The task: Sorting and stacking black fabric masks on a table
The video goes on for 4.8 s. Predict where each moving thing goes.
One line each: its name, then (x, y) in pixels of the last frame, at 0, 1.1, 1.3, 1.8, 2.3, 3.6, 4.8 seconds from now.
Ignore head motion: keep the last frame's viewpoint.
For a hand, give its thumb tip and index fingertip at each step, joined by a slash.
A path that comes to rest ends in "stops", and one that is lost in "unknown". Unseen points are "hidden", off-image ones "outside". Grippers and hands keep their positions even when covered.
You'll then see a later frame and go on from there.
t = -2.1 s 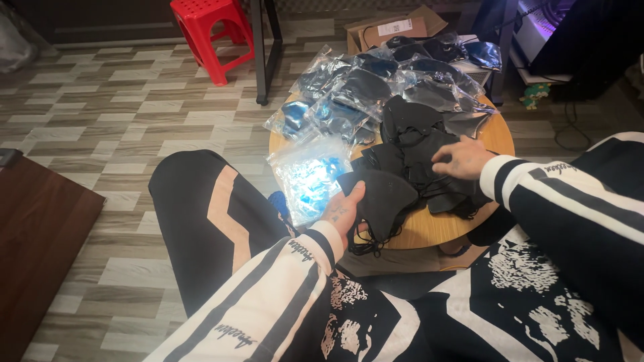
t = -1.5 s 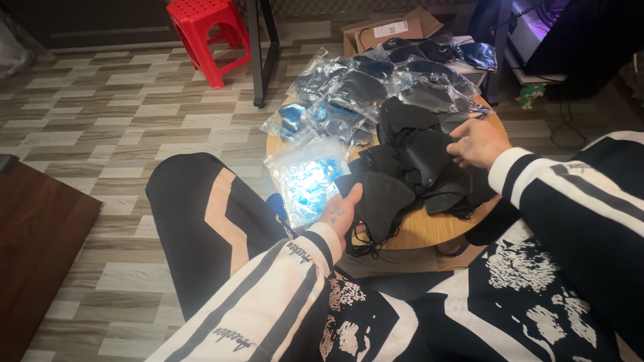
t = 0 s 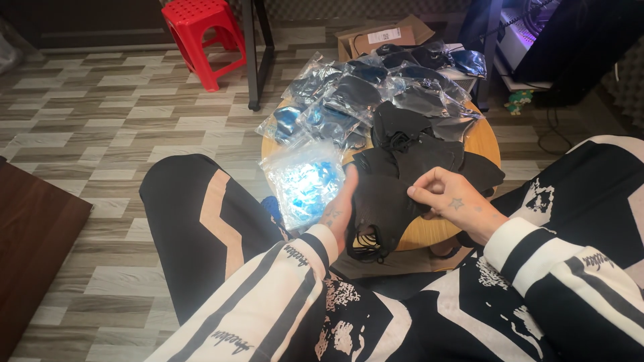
stack of black fabric masks: (376, 213) (382, 199) (379, 202) (367, 199) (365, 199) (351, 192) (373, 207)
black fabric mask: (431, 159) (431, 159) (431, 159) (431, 159) (431, 159) (422, 131) (381, 192)
left hand: (356, 165)/(354, 188) (367, 158)/(379, 168) (365, 180)/(354, 192) (341, 188)/(333, 197) (338, 189)/(329, 199) (328, 175)/(314, 191) (358, 165)/(363, 185)
right hand: (411, 192)/(414, 190) (401, 177)/(393, 187) (395, 184)/(393, 187) (424, 179)/(425, 175) (426, 179)/(424, 174) (457, 125)/(439, 123) (410, 193)/(410, 185)

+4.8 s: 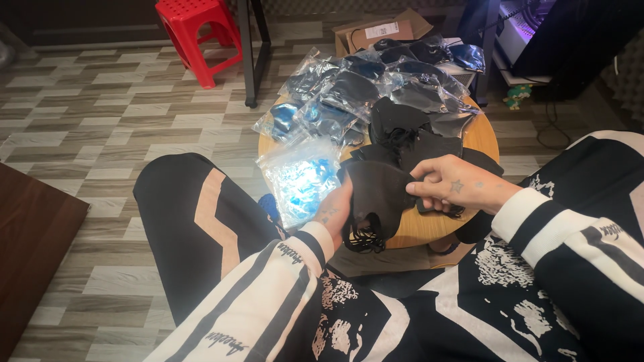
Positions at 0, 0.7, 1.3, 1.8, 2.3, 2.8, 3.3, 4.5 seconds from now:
stack of black fabric masks: (372, 206) (375, 200) (376, 200) (369, 198) (371, 199) (370, 199) (369, 196) (358, 190)
black fabric mask: (431, 149) (431, 149) (431, 149) (431, 149) (431, 149) (420, 155) (422, 151) (444, 127)
left hand: (357, 163)/(362, 184) (350, 156)/(363, 162) (363, 158)/(368, 168) (338, 187)/(333, 197) (341, 185)/(332, 198) (342, 183)/(333, 196) (337, 183)/(330, 194) (336, 171)/(321, 186)
right hand: (410, 191)/(410, 183) (402, 176)/(392, 191) (396, 175)/(391, 190) (437, 173)/(432, 159) (436, 189)/(427, 164) (434, 171)/(436, 171) (441, 160)/(437, 159) (468, 111)/(457, 108)

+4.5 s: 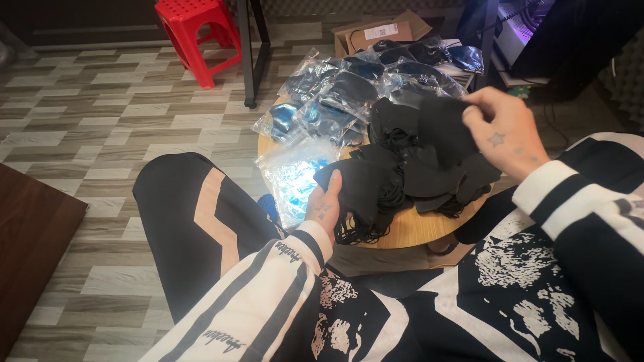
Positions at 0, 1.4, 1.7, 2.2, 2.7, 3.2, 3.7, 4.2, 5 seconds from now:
stack of black fabric masks: (357, 191) (377, 200) (378, 199) (376, 200) (370, 197) (371, 196) (370, 195) (364, 196) (365, 204)
black fabric mask: (445, 129) (382, 190) (381, 189) (378, 194) hidden hidden hidden hidden hidden
black fabric mask: hidden (428, 154) (428, 154) (428, 154) (428, 154) (428, 154) (428, 154) (428, 142) (390, 195)
left hand: (335, 172)/(320, 187) (346, 153)/(360, 155) (344, 155)/(364, 151) (360, 182)/(350, 193) (341, 188)/(333, 197) (342, 187)/(333, 195) (342, 188)/(333, 195) (338, 186)/(329, 192) (369, 169)/(362, 181)
right hand: (467, 113)/(457, 110) (400, 169)/(391, 179) (399, 169)/(389, 182) (395, 175)/(393, 181) (434, 184)/(430, 170) (434, 192)/(430, 168) (431, 193)/(429, 173) (448, 135)/(442, 131) (398, 178)/(396, 172)

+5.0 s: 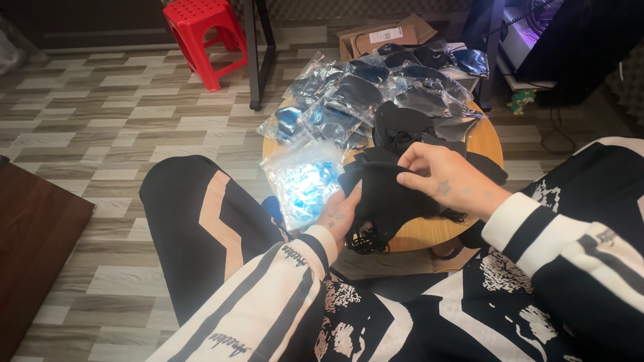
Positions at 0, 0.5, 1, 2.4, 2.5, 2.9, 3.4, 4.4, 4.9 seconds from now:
stack of black fabric masks: (368, 205) (376, 212) (381, 203) (372, 199) (372, 200) (371, 200) stops
left hand: (373, 170)/(365, 183) (370, 169)/(370, 189) (363, 169)/(350, 189) (341, 188)/(333, 195) (341, 188)/(333, 195) (339, 189)/(330, 195) (339, 188)/(330, 195) (341, 189)/(331, 197) (342, 183)/(326, 194)
right hand: (402, 180)/(400, 174) (395, 186)/(396, 173) (396, 178)/(395, 179) (418, 181)/(419, 178) (424, 184)/(424, 178) (429, 197)/(429, 186) (441, 195)/(433, 168) (442, 184)/(454, 163) (462, 134)/(465, 126)

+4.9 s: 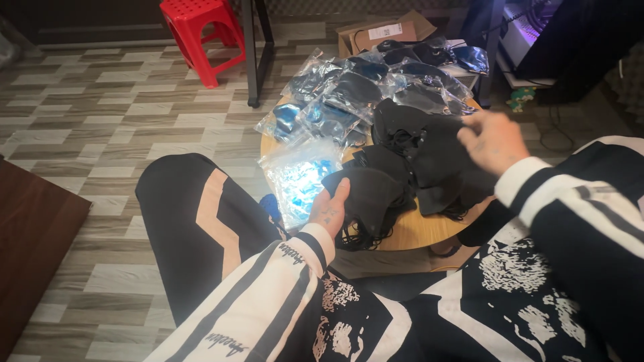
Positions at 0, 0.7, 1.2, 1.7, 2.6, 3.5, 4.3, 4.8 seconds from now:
stack of black fabric masks: (366, 197) (369, 211) (373, 212) (375, 204) (377, 194) (365, 195) stops
black fabric mask: (441, 147) (383, 200) (384, 199) (381, 195) (379, 186) hidden hidden hidden
left hand: (341, 183)/(325, 193) (357, 178)/(348, 182) (377, 172)/(369, 180) (357, 168)/(346, 188) (345, 153)/(366, 152) (338, 187)/(329, 194) stops
right hand: (462, 134)/(465, 126) (396, 176)/(391, 172) (395, 176)/(395, 169) (398, 171)/(397, 172) (399, 170)/(394, 185) (435, 179)/(436, 175) (432, 186)/(433, 181) (437, 186)/(438, 181)

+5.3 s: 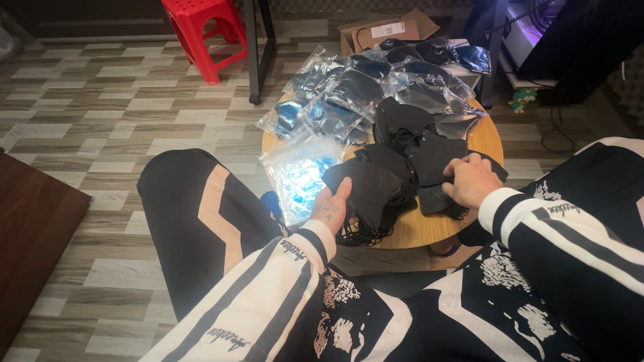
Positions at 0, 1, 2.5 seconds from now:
stack of black fabric masks: (364, 191) (362, 189) (376, 205)
black fabric mask: (435, 159) (440, 132) (389, 193)
left hand: (339, 184)/(329, 190) (345, 179)/(328, 189) (375, 152)/(360, 177)
right hand: (446, 187)/(447, 172) (460, 124)/(457, 117) (397, 172)/(398, 160)

